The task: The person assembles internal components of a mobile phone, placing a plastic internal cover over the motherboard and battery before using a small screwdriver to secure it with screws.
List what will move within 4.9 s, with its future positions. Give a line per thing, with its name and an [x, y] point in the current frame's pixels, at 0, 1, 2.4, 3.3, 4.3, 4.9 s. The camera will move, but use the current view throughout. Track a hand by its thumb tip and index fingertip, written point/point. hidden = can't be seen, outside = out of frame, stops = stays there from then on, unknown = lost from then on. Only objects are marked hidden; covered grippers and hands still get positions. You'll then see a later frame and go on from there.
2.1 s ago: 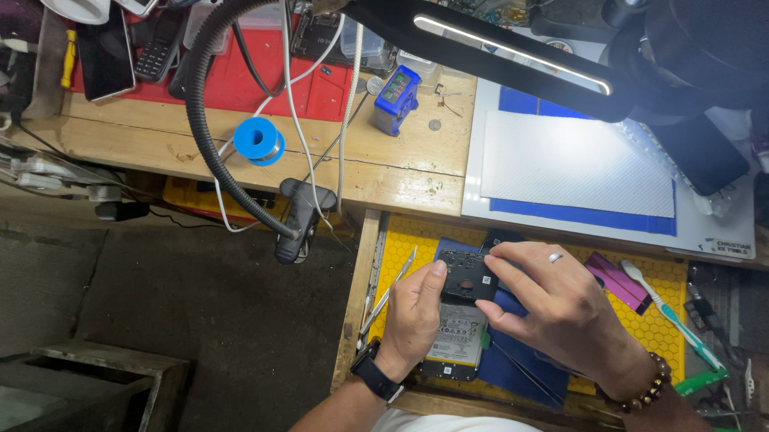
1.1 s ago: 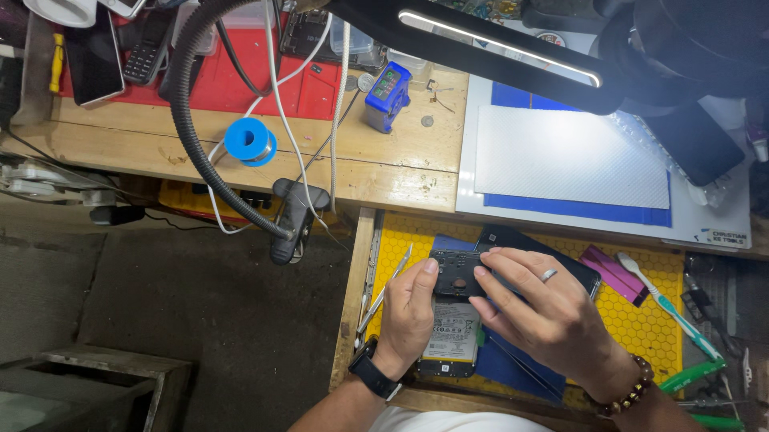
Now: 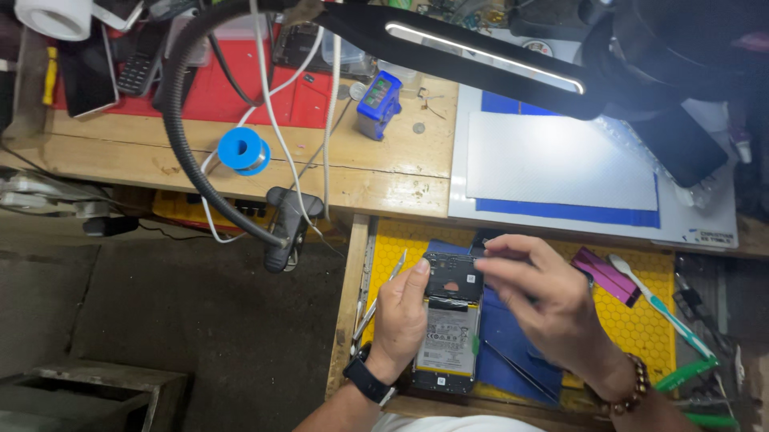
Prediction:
opened smartphone with exposed battery: [448, 326] [449, 340] [434, 354] [468, 350] [472, 354] [446, 292]
black plastic motherboard cover: [454, 277] [457, 290] [470, 304] [477, 300] [472, 298] [439, 249]
left hand: [422, 263]/[451, 279] [426, 271]/[455, 288] [465, 308]/[472, 279] [471, 315]/[478, 279] [464, 314]/[469, 278] [429, 268]/[434, 228]
right hand: [489, 284]/[486, 262] [486, 270]/[476, 273] [495, 317]/[495, 304] [498, 296]/[489, 273] [494, 289]/[482, 273] [635, 266]/[631, 249]

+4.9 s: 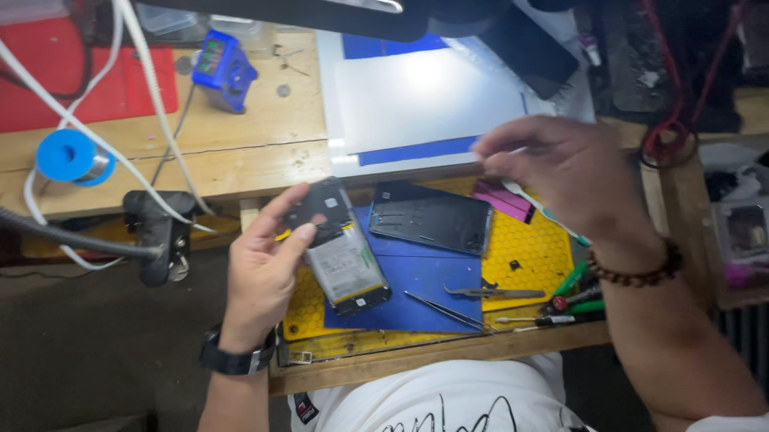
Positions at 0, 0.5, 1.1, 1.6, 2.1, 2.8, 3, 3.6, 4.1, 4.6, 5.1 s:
opened smartphone with exposed battery: [339, 248] [341, 245] [345, 254] [344, 251] [344, 257] [350, 268] [349, 269] [352, 274] stops
black plastic motherboard cover: [318, 208] [322, 205] [331, 214] [327, 210] [331, 216] [336, 226] stops
small silver screwdriver with red cap: [580, 296] [580, 296] [580, 296] [588, 280] [600, 242] [413, 186] [419, 185] [398, 204] [399, 210] stops
left hand: [313, 230]/[307, 187] [316, 224]/[308, 184] [322, 233]/[319, 195] [321, 229]/[314, 192] [325, 233]/[324, 196] [332, 241]/[332, 209] [330, 242]/[337, 220] [354, 249]/[352, 238] [350, 248]/[351, 246] [357, 255]/[351, 248] [353, 250]/[352, 245]
right hand: [496, 165]/[489, 151] [613, 244]/[608, 238] [580, 211]/[587, 194] [601, 268]/[595, 262] [570, 257]/[568, 236] [407, 197]/[420, 162] [412, 195]/[427, 164] [399, 206]/[416, 185] [398, 221]/[412, 191] [396, 221]/[405, 188] [400, 217]/[411, 187]

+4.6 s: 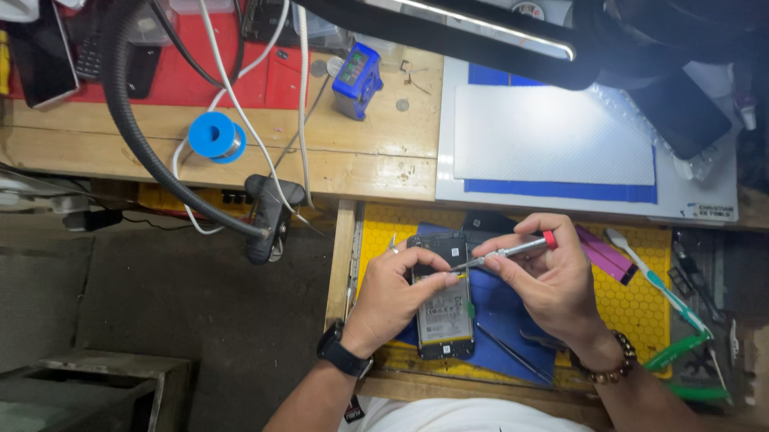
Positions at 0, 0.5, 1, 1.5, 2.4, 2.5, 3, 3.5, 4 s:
black plastic motherboard cover: [440, 251] [440, 251] [440, 251] [442, 251] [442, 253] [443, 253] [424, 259] stops
small silver screwdriver with red cap: [508, 251] [513, 253] [512, 255] [512, 255] [517, 255] [513, 258] [497, 257] [480, 255] [463, 253]
left hand: [453, 284]/[447, 275] [450, 278]/[447, 272] [450, 277]/[448, 274] [451, 277]/[449, 274] [450, 278]/[452, 264] [451, 281]/[453, 263] [439, 259]/[435, 243] [434, 255]/[428, 237] [440, 259]/[435, 231]
right hand: [499, 260]/[518, 230] [505, 258]/[526, 231] [503, 264]/[522, 234] [503, 265]/[521, 232] [496, 259]/[527, 237] [495, 263]/[519, 244] [467, 272]/[470, 255] [460, 266]/[445, 247] [446, 263]/[452, 236]

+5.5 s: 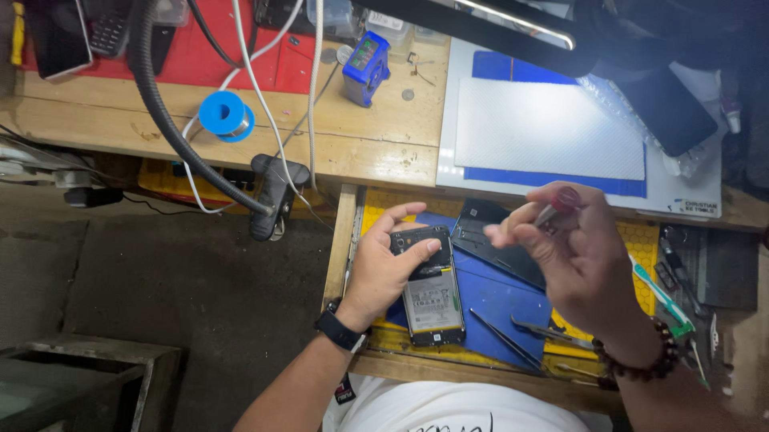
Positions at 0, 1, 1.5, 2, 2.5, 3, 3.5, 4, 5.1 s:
opened smartphone with exposed battery: [430, 289] [452, 263] [461, 260] [468, 262] [432, 262] [423, 259] [420, 260] [420, 260] [427, 272]
black plastic motherboard cover: [423, 247] [452, 217] [462, 214] [477, 218] [431, 219] [423, 217] [418, 218] [417, 216] [428, 224]
small silver screwdriver with red cap: [547, 216] [498, 247] [510, 243] [511, 253] [563, 232] [555, 239] [516, 238] [528, 240] [499, 263]
left hand: [434, 247]/[427, 210] [430, 247]/[449, 246] [443, 270]/[458, 242] [448, 269]/[442, 231] [439, 257]/[438, 239] [442, 262]/[425, 233] [437, 266]/[416, 231] [433, 261]/[416, 227] [435, 269]/[435, 269]
right hand: [529, 235]/[536, 208] [471, 272]/[467, 258] [481, 266]/[477, 255] [480, 273]/[476, 255] [540, 236]/[520, 248] [541, 244]/[566, 218] [502, 244]/[525, 216] [518, 243]/[543, 216] [497, 270]/[516, 259]

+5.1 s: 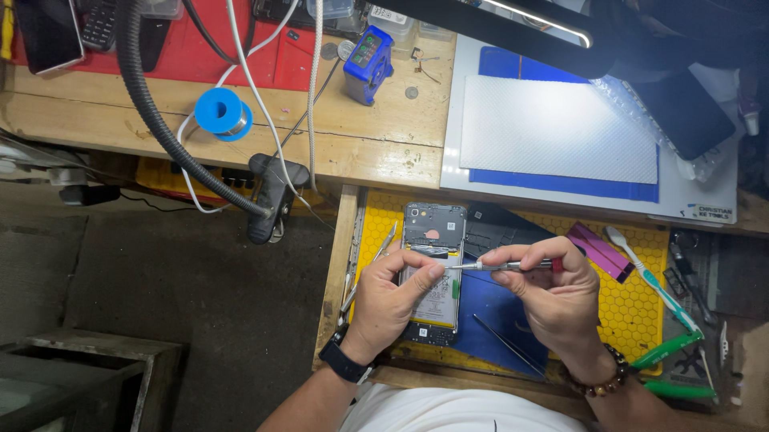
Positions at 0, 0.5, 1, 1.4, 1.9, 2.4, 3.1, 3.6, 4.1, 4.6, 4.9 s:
small silver screwdriver with red cap: [507, 266] [481, 263] [446, 255] [441, 256] [449, 253] [452, 253] [451, 250] [458, 250] [452, 251] [457, 254] [457, 254]
left hand: [441, 273]/[440, 272] [428, 260]/[405, 211] [428, 260]/[421, 219] [430, 263]/[421, 220] stops
right hand: [505, 274]/[525, 264] [473, 277]/[503, 259] [448, 271]/[473, 256] [441, 273]/[459, 259] [436, 266]/[451, 243] [445, 265]/[453, 242] [438, 266]/[460, 235] [437, 255]/[457, 227] [439, 266]/[462, 230] [445, 264]/[459, 241] [442, 264]/[461, 241]

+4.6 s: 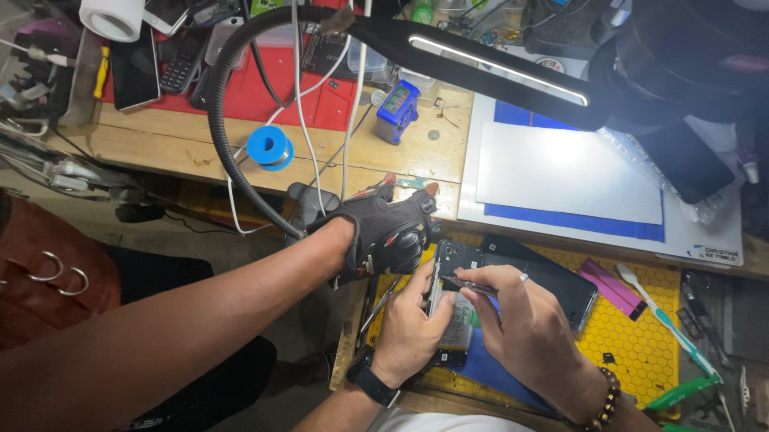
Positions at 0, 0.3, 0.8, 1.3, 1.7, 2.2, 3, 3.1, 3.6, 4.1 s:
opened smartphone with exposed battery: [455, 306] [454, 304] [456, 305] [450, 308] [448, 305] [450, 304] [451, 301] [451, 300] [449, 300] [441, 298]
black plastic motherboard cover: [460, 262] [459, 260] [458, 260] [454, 263] [453, 262] [455, 261] [456, 259] [455, 258] [452, 257] [440, 254]
small silver screwdriver with red cap: [476, 286] [477, 286] [478, 286] [482, 293] [562, 278] [573, 287] [564, 287] [564, 285] [563, 285] [546, 312]
left hand: [453, 296]/[448, 258] [452, 295]/[446, 258] [452, 295]/[442, 256] [448, 294]/[440, 257] [445, 293]/[439, 255] [448, 293]/[442, 252] [447, 291]/[446, 253] [447, 291]/[446, 253] [446, 287]/[441, 251] [440, 282]/[426, 244]
right hand: [464, 295]/[479, 273] [462, 295]/[480, 273] [464, 292]/[485, 271] [468, 294]/[489, 277] [551, 280]/[579, 256] [555, 289]/[586, 267] [551, 287]/[577, 269] [550, 287]/[576, 269] [551, 288]/[576, 269] [541, 317]/[548, 309]

